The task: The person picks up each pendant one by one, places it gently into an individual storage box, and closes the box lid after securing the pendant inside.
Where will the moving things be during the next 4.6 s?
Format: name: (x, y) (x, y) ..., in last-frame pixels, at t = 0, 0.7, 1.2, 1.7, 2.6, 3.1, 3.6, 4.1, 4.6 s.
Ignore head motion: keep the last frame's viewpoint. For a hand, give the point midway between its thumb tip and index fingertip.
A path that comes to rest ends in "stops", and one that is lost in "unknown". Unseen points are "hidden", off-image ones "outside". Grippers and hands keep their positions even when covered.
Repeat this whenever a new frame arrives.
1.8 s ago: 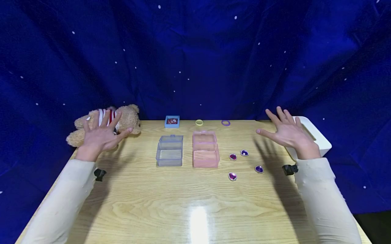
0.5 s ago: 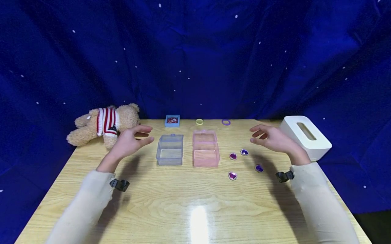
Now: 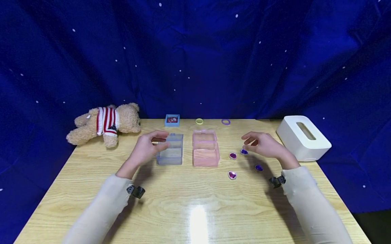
pink heart pendant: (233, 156) (233, 156) (233, 156) (233, 155) (234, 155) (234, 149) (225, 144) (217, 146) (213, 150)
left hand: (173, 138) (192, 148) (199, 151) stops
right hand: (243, 143) (237, 152) (235, 153) (234, 155) (234, 155) (234, 149) (226, 145) (219, 146) (216, 150)

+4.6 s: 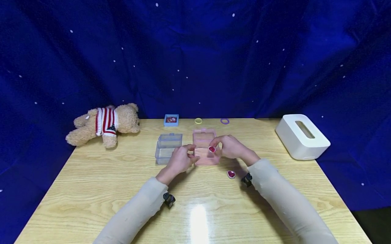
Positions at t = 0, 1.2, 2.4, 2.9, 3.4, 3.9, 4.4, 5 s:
pink heart pendant: (231, 174) (231, 174) (231, 174) (231, 174) (231, 174) (231, 174) (231, 173) (231, 156)
right hand: (215, 149) (212, 152) (218, 146) (225, 152) (230, 165) (232, 173) (232, 173) (231, 156)

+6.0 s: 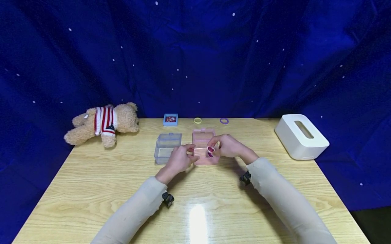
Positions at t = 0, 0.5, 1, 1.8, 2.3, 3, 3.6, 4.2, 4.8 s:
pink heart pendant: (211, 149) (209, 152) (208, 156) (207, 159) stops
left hand: (200, 150) (200, 150) (200, 150) (200, 150) (192, 149) (173, 144) (163, 145) (163, 148) (162, 148)
right hand: (213, 149) (210, 153) (211, 154) (213, 148) (219, 143) (229, 140) (239, 144) (242, 146) (242, 150)

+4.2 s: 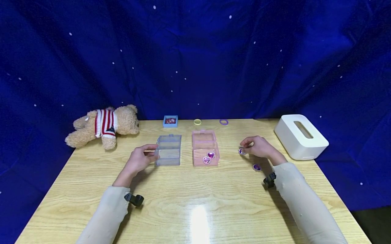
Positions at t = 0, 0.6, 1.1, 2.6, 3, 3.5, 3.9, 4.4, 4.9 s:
purple heart pendant: (241, 151) (242, 150) (241, 151) (212, 142) (200, 143) (185, 144) (177, 146) (172, 150) (172, 153)
right hand: (241, 147) (242, 151) (241, 151) (214, 144) (203, 144) (188, 144) (181, 146) (176, 150) (175, 153)

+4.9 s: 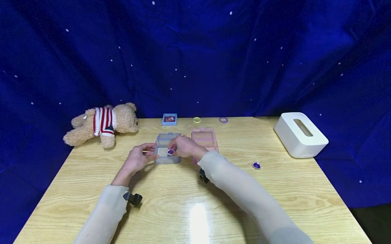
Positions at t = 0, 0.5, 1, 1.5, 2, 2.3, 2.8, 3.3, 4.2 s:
right hand: (174, 151) (174, 152) (175, 151) (181, 146) (197, 145) (208, 144) (225, 147) (243, 154) (254, 163)

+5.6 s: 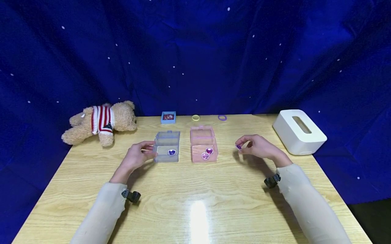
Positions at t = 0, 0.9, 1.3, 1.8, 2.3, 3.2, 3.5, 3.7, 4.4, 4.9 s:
purple heart pendant: (239, 146) (207, 138) (191, 139) (177, 144) (172, 146) (170, 149) (165, 158) stops
right hand: (238, 147) (209, 140) (194, 140) (180, 144) (175, 147) (174, 150) (173, 150) (173, 149) (176, 142) (179, 137)

